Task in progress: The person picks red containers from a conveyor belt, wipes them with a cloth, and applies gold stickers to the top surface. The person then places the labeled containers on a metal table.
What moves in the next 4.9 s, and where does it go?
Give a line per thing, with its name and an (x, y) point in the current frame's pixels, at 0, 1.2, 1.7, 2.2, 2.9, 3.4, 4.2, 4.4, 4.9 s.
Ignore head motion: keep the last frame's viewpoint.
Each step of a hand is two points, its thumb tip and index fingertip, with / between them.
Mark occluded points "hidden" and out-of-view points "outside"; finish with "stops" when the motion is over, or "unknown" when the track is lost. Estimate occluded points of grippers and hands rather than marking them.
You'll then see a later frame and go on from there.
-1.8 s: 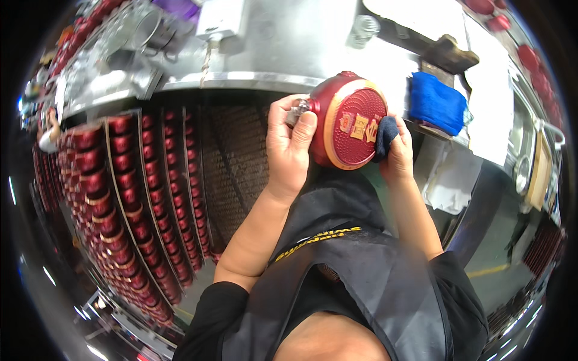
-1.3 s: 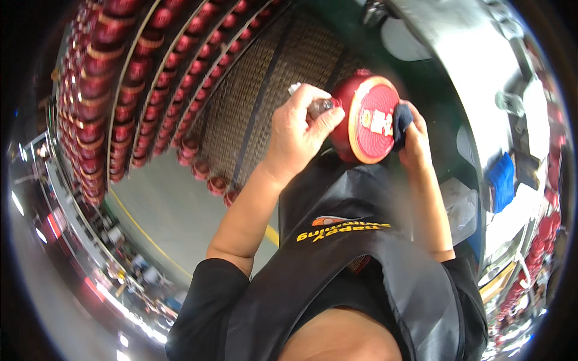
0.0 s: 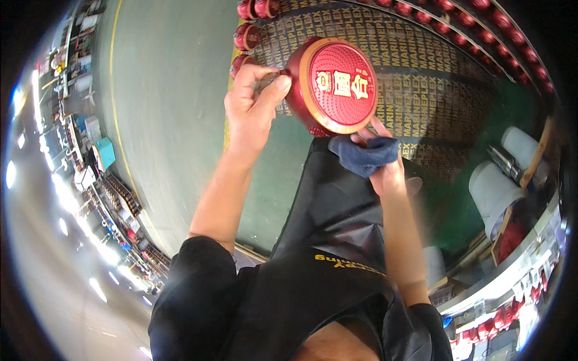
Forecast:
red round bottle with gold label and rim: (332, 87) (453, 171) (468, 193) (473, 201) (469, 204) (457, 204) (433, 192) (419, 177) (378, 159)
dark navy cloth: (363, 153) (436, 214) (443, 229) (447, 236) (439, 236) (444, 225) (436, 210) (421, 193) (390, 174)
left hand: (285, 78)/(280, 77) (434, 166)/(429, 149) (455, 191)/(451, 177) (466, 198)/(463, 184) (462, 210)/(457, 195) (449, 228)/(452, 210) (423, 214)/(428, 200) (407, 206)/(411, 190) (370, 185)/(368, 168)
right hand: (393, 148)/(373, 122) (458, 213)/(449, 175) (454, 234)/(462, 189) (467, 241)/(465, 199) (446, 243)/(461, 197) (458, 219)/(451, 189) (434, 210)/(452, 171) (415, 190)/(444, 157) (391, 168)/(400, 137)

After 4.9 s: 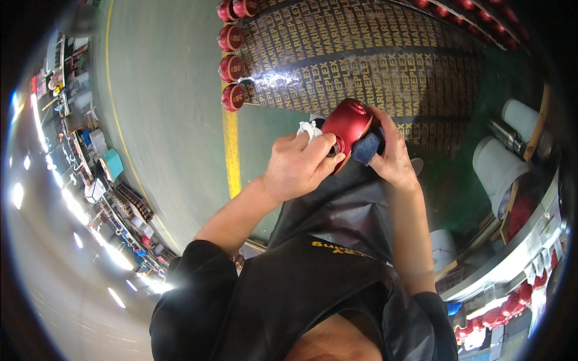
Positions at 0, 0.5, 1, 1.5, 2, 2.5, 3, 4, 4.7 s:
red round bottle with gold label and rim: (347, 131) (281, 66) (248, 35) (246, 36) hidden hidden hidden hidden hidden
dark navy cloth: (367, 147) (389, 142) (395, 180) (391, 171) (408, 189) (544, 252) (548, 241) (548, 241) hidden
left hand: (338, 157)/(331, 139) (277, 74)/(268, 69) (243, 34)/(237, 34) (239, 37)/(232, 33) (379, 178)/(400, 156) (553, 244)/(559, 232) (519, 236)/(535, 232) (458, 163)/(457, 151) (428, 148)/(424, 135)
right hand: (365, 140)/(372, 108) (401, 145)/(398, 136) (409, 172)/(407, 167) (404, 167)/(401, 163) (441, 196)/(431, 183) (453, 268)/(457, 259) (346, 240)/(343, 237) (362, 201)/(352, 191) (372, 233)/(365, 227)

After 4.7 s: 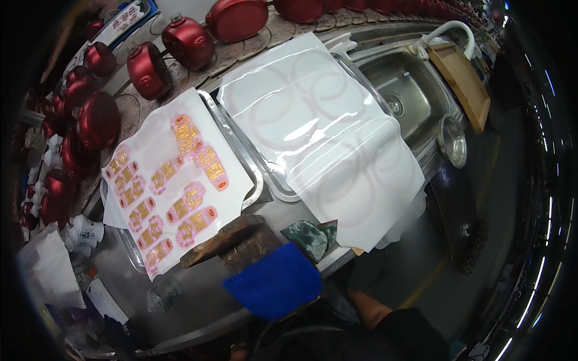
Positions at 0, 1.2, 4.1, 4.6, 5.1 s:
small clear glass jar: (163, 293) (163, 293) (162, 293) (98, 212) (95, 217)
left hand: (249, 337)/(247, 335) (267, 303)/(266, 303) (182, 284)/(144, 287) (111, 209)/(83, 214) (117, 275)/(102, 276)
right hand: (337, 292)/(341, 287) (373, 255)/(375, 249) outside unknown

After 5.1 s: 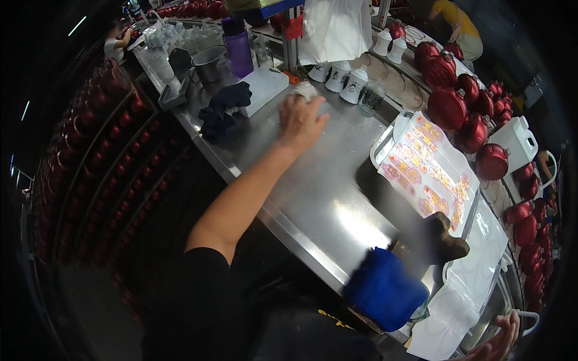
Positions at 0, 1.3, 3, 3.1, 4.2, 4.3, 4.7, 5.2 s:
gold character sticker: hidden hidden hidden hidden (464, 184) (466, 184) (476, 188) (474, 185)
dark green scraper: hidden (409, 296) (417, 310) stops
left hand: (321, 115)/(318, 95) (345, 313)/(377, 305) (417, 252)/(414, 228) (416, 250)/(414, 226) (413, 245)/(410, 212) (422, 216)/(421, 191) (460, 180)/(468, 164) (483, 185)/(477, 180)
right hand: (482, 341)/(509, 316) (411, 307)/(423, 290) (468, 257)/(467, 243) (472, 256)/(471, 243) (472, 177)/(475, 175) (475, 176)/(478, 176) (490, 179)/(494, 182) (495, 195)/(491, 202)

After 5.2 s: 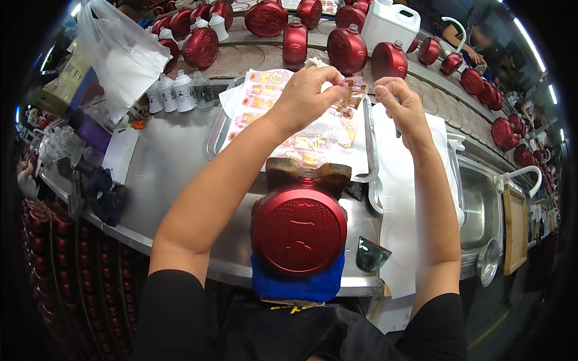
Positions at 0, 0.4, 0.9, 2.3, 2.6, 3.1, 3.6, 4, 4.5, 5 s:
plain red round bottle: (299, 229) (299, 229) (299, 229) (303, 226) (305, 225) (305, 225) (196, 198) (137, 177) (135, 173) (135, 173)
plain red round bottle: hidden hidden hidden (320, 88) (320, 88) (320, 88) (320, 88) (430, 71) (455, 108) (277, 266)
gold character sticker: (349, 96) (328, 103) (315, 99) (297, 254) (293, 251) (372, 217) (400, 164) stops
left hand: (345, 92)/(337, 90) (330, 89)/(322, 89) (324, 90)/(318, 89) (300, 245)/(264, 190) (303, 253)/(264, 197) (293, 233)/(269, 187) (190, 220)/(162, 187) (135, 189)/(113, 188) (151, 199)/(124, 175) (272, 243)/(270, 196)
right hand: (373, 90)/(377, 100) (358, 90)/(361, 94) (356, 97)/(360, 87) (318, 212)/(327, 205) (316, 216)/(325, 209) (408, 181)/(408, 179) (414, 152)/(423, 150) (427, 84)/(449, 91) (473, 118)/(473, 117) (354, 228)/(342, 192)

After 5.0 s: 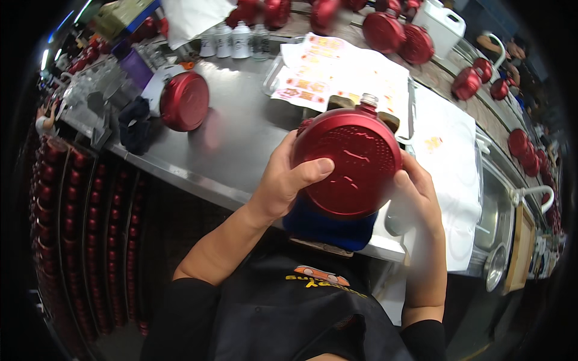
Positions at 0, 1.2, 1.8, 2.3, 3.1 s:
plain red round bottle: (347, 162) (211, 114) (213, 107) stops
plain red round bottle: (384, 33) (447, 77) (359, 176) (350, 169) (147, 128)
left hand: (331, 158)/(329, 126) (216, 142)/(176, 133) (357, 161)/(349, 132) (342, 152)/(336, 135) (154, 133)/(127, 135)
right hand: (400, 168)/(388, 142) (451, 76)/(466, 78) (396, 162)/(381, 156) (407, 171)/(401, 150) (462, 113)/(460, 105)

